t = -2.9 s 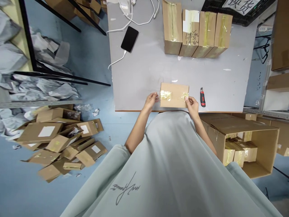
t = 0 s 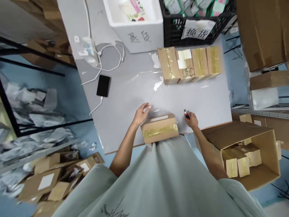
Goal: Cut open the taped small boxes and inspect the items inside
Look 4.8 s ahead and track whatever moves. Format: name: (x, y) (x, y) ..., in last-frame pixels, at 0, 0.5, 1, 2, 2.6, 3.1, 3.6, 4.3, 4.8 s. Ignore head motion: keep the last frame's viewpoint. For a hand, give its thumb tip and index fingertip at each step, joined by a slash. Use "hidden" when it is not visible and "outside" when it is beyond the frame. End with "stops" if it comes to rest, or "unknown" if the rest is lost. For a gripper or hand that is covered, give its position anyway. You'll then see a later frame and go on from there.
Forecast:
red and black utility knife: (187, 116) (187, 120) (153, 138) (153, 135) (190, 129) (193, 134) (189, 132) (188, 131) (183, 141)
left hand: (151, 106)/(150, 104) (156, 138)/(145, 119) (156, 141)/(148, 119) (156, 139)/(149, 119) (156, 140)/(149, 119) (155, 142)/(150, 120) (155, 141)/(151, 118) (147, 139)/(140, 118) (150, 137)/(141, 120)
right hand: (186, 118)/(188, 114) (186, 115)/(186, 115) (156, 134)/(159, 130) (146, 136)/(151, 130) (182, 125)/(186, 124) (180, 130)/(186, 127) (185, 129)/(187, 127) (185, 124)/(183, 124) (181, 133)/(179, 129)

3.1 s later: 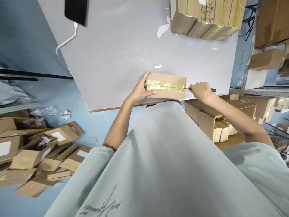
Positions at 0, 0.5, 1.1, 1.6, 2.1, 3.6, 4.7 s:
small taped cardboard box with green item inside: (166, 86) (167, 86) (159, 84) (167, 81) (176, 85) stops
red and black utility knife: (200, 89) (194, 91) (193, 89) (196, 87) (198, 91) (167, 94) (169, 98)
left hand: (158, 94)/(151, 71) (158, 93)/(151, 70) (147, 92)/(137, 69) (149, 93)/(137, 73) unknown
right hand: (183, 89)/(188, 89) (188, 90)/(188, 90) (188, 85)/(185, 88) (190, 84)/(185, 85) (194, 88)/(191, 85) (167, 95)/(166, 87) (172, 103)/(169, 97)

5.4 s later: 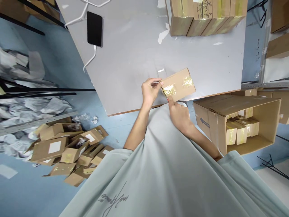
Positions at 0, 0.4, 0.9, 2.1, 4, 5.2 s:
small taped cardboard box with green item inside: (178, 85) (179, 84) (177, 82) (178, 82) (178, 83) (181, 75)
red and black utility knife: (169, 99) (198, 92) (195, 86) (196, 89) (199, 89) (207, 74)
left hand: (162, 83)/(162, 80) (187, 87)/(187, 79) (192, 90)/(191, 77) (191, 96)/(192, 79) (190, 92)/(186, 80) unknown
right hand: (174, 106)/(171, 96) (197, 94)/(199, 85) (193, 87)/(195, 76) (196, 89)/(196, 84) (202, 93)/(197, 88) (202, 70)/(201, 73)

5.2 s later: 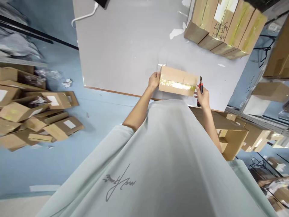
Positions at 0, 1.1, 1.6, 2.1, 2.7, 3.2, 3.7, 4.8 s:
red and black utility knife: (200, 90) (174, 83) (174, 80) (180, 81) (206, 89) (186, 84) stops
right hand: (197, 85)/(196, 87) (168, 83)/(172, 83) (165, 79)/(168, 79) (171, 79)/(170, 81) (199, 87)/(200, 87) (185, 85)/(185, 84) (181, 83)/(181, 85) (182, 83)/(179, 85)

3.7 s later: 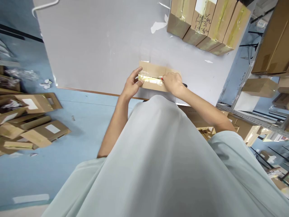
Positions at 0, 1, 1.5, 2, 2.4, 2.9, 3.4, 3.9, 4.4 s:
small taped cardboard box with green item inside: (159, 77) (159, 78) (159, 78) (160, 79) (151, 78) (161, 81) stops
red and black utility knife: (172, 81) (172, 82) (167, 82) (186, 88) (176, 93) (178, 87) (157, 91) (146, 87) (145, 85)
left hand: (147, 80)/(144, 68) (146, 80)/(144, 69) (146, 80)/(145, 69) (144, 76)/(144, 69) (130, 72)/(128, 66) (147, 83)/(148, 78) (145, 74)/(148, 68) (147, 73)/(148, 69) (148, 73)/(149, 68)
right hand: (165, 81)/(167, 83) (166, 81)/(165, 83) (162, 83)/(164, 81) (184, 86)/(181, 89) (175, 81)/(173, 88) (175, 84)/(173, 87) (153, 90)/(156, 91) (144, 88)/(149, 78) (144, 90)/(148, 78)

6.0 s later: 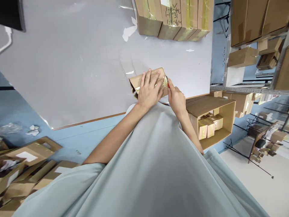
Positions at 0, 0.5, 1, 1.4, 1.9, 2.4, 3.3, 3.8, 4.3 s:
small taped cardboard box with green item inside: (149, 84) (149, 83) (151, 87) (152, 86) (154, 87) (158, 87) (137, 91) (145, 84) (147, 82)
red and black utility knife: (169, 86) (168, 85) (169, 88) (171, 88) (175, 97) (186, 87) (183, 85) (183, 85) hidden
left hand: (168, 89)/(166, 79) (167, 92)/(165, 78) (169, 97)/(167, 81) (168, 97)/(168, 82) (170, 98)/(168, 83) (161, 96)/(149, 77) (121, 97)/(109, 92) (129, 82)/(127, 85) (128, 88)/(128, 86)
right hand: (170, 90)/(168, 76) (169, 91)/(164, 75) (169, 93)/(166, 75) (171, 93)/(169, 77) (174, 99)/(170, 88) (185, 91)/(186, 82) (162, 83)/(157, 82) (166, 83)/(164, 79) (167, 72)/(165, 68)

